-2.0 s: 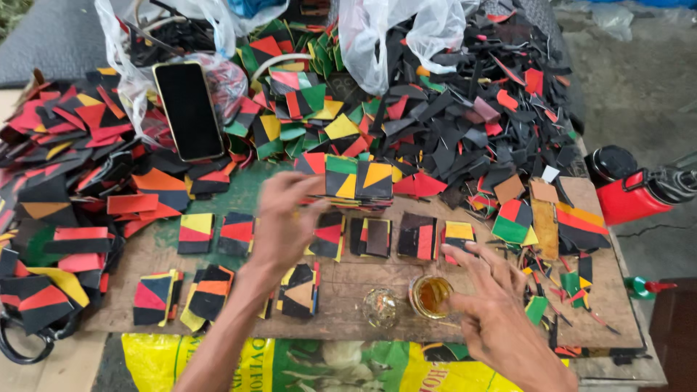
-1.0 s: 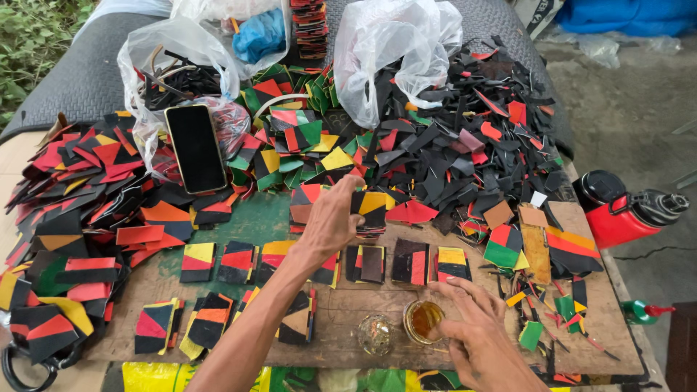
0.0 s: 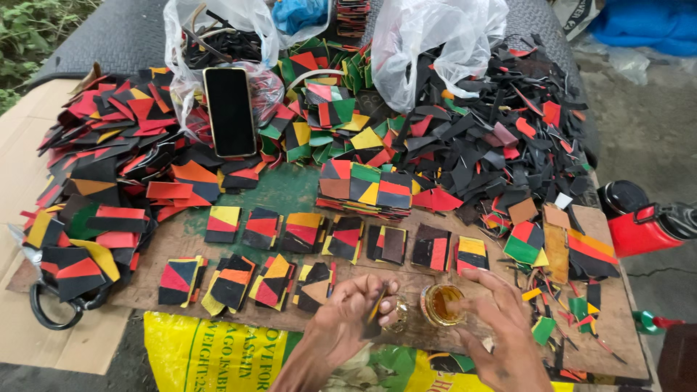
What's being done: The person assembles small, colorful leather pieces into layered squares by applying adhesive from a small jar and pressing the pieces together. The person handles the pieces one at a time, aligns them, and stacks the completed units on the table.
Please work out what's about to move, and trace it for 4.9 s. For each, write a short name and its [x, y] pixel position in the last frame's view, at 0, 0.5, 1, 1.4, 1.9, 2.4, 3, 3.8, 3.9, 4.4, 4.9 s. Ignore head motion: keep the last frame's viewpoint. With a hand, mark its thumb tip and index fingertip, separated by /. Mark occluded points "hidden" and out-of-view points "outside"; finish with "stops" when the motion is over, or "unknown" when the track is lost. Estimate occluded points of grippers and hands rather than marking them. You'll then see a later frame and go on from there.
black leather square with yellow wedge: [377, 306] [399, 309] [399, 309] [396, 300] [386, 293] [386, 294] [359, 301] [216, 224] stops
left hand: [355, 298]/[373, 294] [403, 326]/[407, 297] [407, 324]/[410, 297] [402, 315]/[405, 290] [396, 307]/[395, 280] [396, 310]/[394, 284] [373, 316]/[367, 287] [219, 226]/[217, 211] [219, 226]/[219, 211] [173, 211]/[174, 201] [173, 207]/[187, 186]
right hand: [462, 336]/[455, 308] [427, 325]/[434, 290] [431, 337]/[426, 298] [427, 341]/[427, 305] [422, 347]/[420, 315] [436, 341]/[424, 307] [399, 357]/[396, 316] [419, 339]/[413, 312] [419, 340]/[414, 313] [452, 338]/[444, 309] [449, 342]/[441, 312]

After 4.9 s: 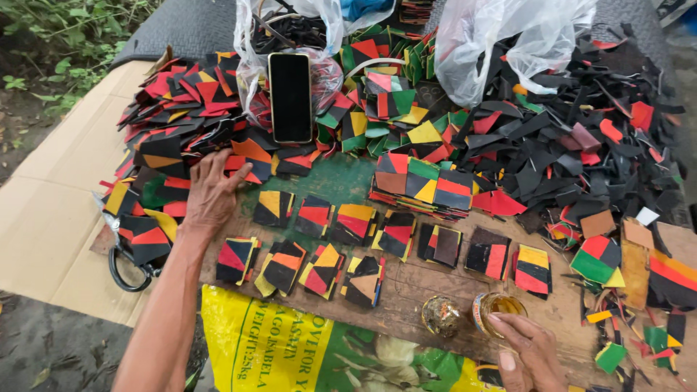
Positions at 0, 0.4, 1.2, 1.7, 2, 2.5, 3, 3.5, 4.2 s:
red, brown and black leather square: [391, 174] [391, 174] [391, 174] [391, 174] [398, 168] [389, 172] [419, 276] [447, 326] [452, 328]
left hand: [235, 184]/[250, 165] [231, 181]/[248, 160] [313, 184]/[312, 161] [393, 186]/[398, 150] [393, 184]/[398, 151] [383, 186]/[384, 157] [408, 304]/[415, 271] [448, 339]/[451, 301] [455, 340]/[460, 301]
right hand: [505, 353]/[497, 321] [517, 346]/[513, 316] [545, 354]/[519, 334] [538, 353]/[506, 330] [536, 351]/[512, 335] [522, 347]/[511, 332] [534, 346]/[517, 332] [470, 339]/[484, 302] [476, 343]/[479, 303]

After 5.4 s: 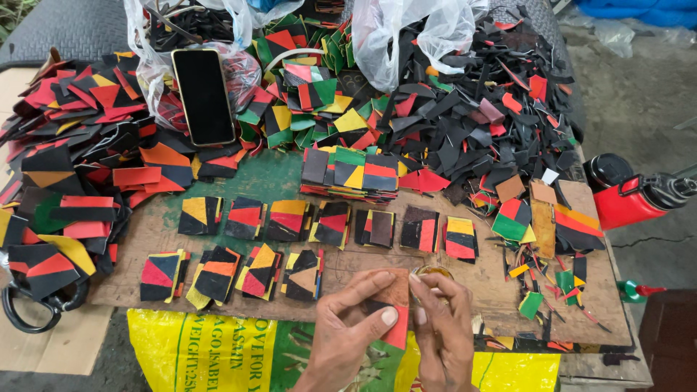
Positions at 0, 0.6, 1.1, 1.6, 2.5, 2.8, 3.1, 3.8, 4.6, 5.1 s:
red, brown and black leather square: [388, 306] [361, 298] [246, 190] [285, 174] stops
green, yellow and black leather square: [350, 168] [350, 168] [350, 168] [350, 168] [350, 168] [357, 168] [353, 167] [383, 295] [390, 290] [389, 285]
left hand: [393, 317]/[394, 278] [372, 299]/[369, 264] [250, 188]/[247, 165] [282, 168]/[281, 155] [353, 179]/[356, 137] [350, 179]/[354, 144] [346, 172]/[341, 145] [365, 283]/[371, 274] [395, 300]/[396, 269] [394, 301]/[391, 267]
right hand: [421, 310]/[415, 280] [403, 326]/[393, 307] [477, 301]/[452, 290] [473, 305]/[447, 297] [470, 306]/[445, 292] [469, 307]/[443, 291] [466, 310]/[445, 292] [444, 308]/[443, 284] [417, 315]/[418, 279] [410, 323]/[416, 288]

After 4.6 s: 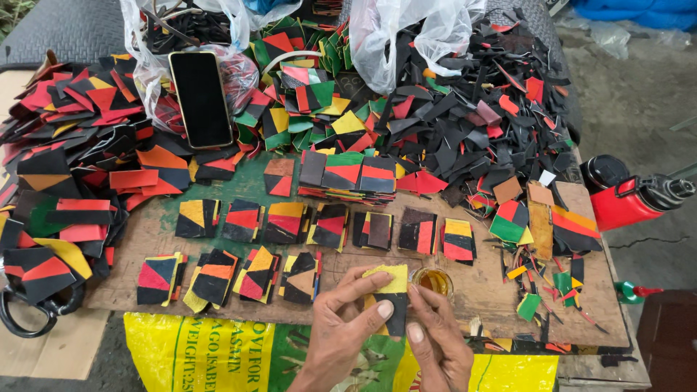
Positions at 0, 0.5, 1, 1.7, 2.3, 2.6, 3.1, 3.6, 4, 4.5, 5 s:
green, yellow and black leather square: [386, 298] [385, 293] [382, 287] [383, 285] [371, 284] [367, 288] [393, 303] [390, 299] [393, 303] [387, 296] [381, 291]
left hand: [391, 309]/[392, 276] [390, 310]/[387, 274] [387, 301]/[384, 267] [387, 299]/[383, 267] [373, 291]/[366, 269] [368, 296]/[356, 252] [398, 320]/[401, 290] [395, 317]/[398, 284] [398, 320]/[401, 288] [394, 313]/[393, 280] [389, 306]/[387, 273]
right hand: [413, 323]/[414, 287] [406, 332]/[412, 295] [404, 336]/[408, 302] [402, 339]/[407, 293] [459, 319]/[441, 301] [465, 314]/[446, 302] [420, 316]/[422, 280] [419, 321]/[417, 290] [418, 321]/[420, 281] [404, 333]/[414, 302] [404, 334]/[409, 309]

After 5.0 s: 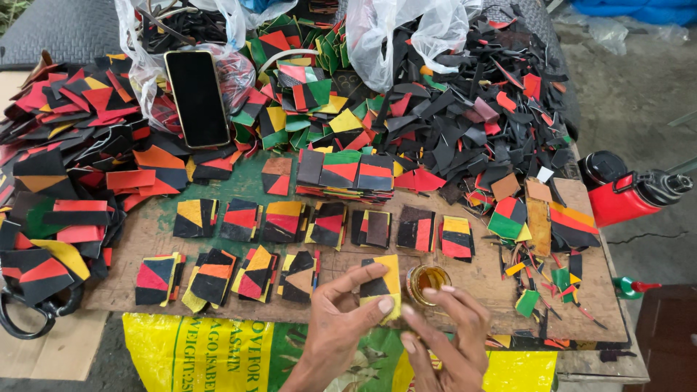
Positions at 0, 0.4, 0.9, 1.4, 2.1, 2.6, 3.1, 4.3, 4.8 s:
green, yellow and black leather square: [380, 289] [384, 291] [385, 292] [385, 293] [388, 302] [332, 258] [274, 176] stops
left hand: [388, 303]/[386, 271] [388, 307]/[389, 274] [394, 310]/[394, 279] [392, 308]/[392, 278] [394, 322]/[394, 288] [338, 275]/[331, 249] [276, 177]/[273, 160] [371, 189]/[375, 148] [372, 189]/[376, 155]
right hand: [403, 331]/[409, 306] [421, 332]/[416, 291] [420, 326]/[413, 291] [420, 326]/[417, 297] [421, 310]/[411, 269] [421, 327]/[410, 309] [467, 315]/[442, 304] stops

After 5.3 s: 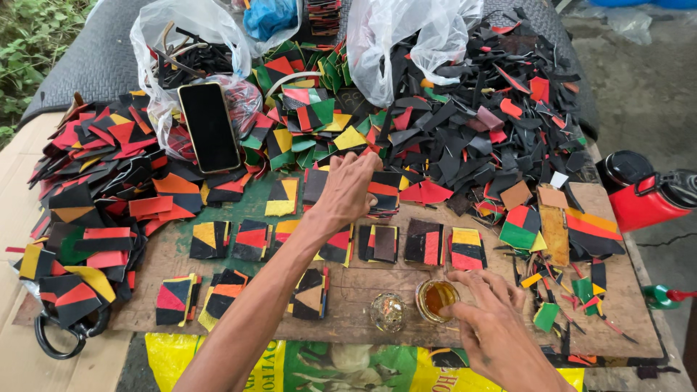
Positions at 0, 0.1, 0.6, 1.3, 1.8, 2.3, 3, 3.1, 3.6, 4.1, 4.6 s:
black leather square with red stripe: [383, 191] [384, 190] [336, 281] [383, 328] [390, 324] [388, 319] [374, 306] [371, 303] [373, 306] [281, 226] [282, 194]
left hand: [370, 199]/[378, 167] [372, 196]/[379, 163] [311, 262]/[324, 246] [383, 340]/[386, 313] [396, 343]/[395, 309] [397, 338]/[397, 302] [385, 318]/[381, 284] [381, 316]/[377, 282] [386, 321]/[379, 286] [282, 232]/[279, 217] [280, 191]/[278, 176]
right hand: [469, 330]/[444, 311] [465, 330]/[444, 311] [460, 326]/[446, 312] [411, 346]/[415, 309] [417, 339]/[421, 306] [419, 343]/[421, 303] [406, 359]/[405, 330] [409, 362]/[402, 337] [398, 356]/[402, 312] [424, 345]/[418, 319] [440, 341]/[436, 315]

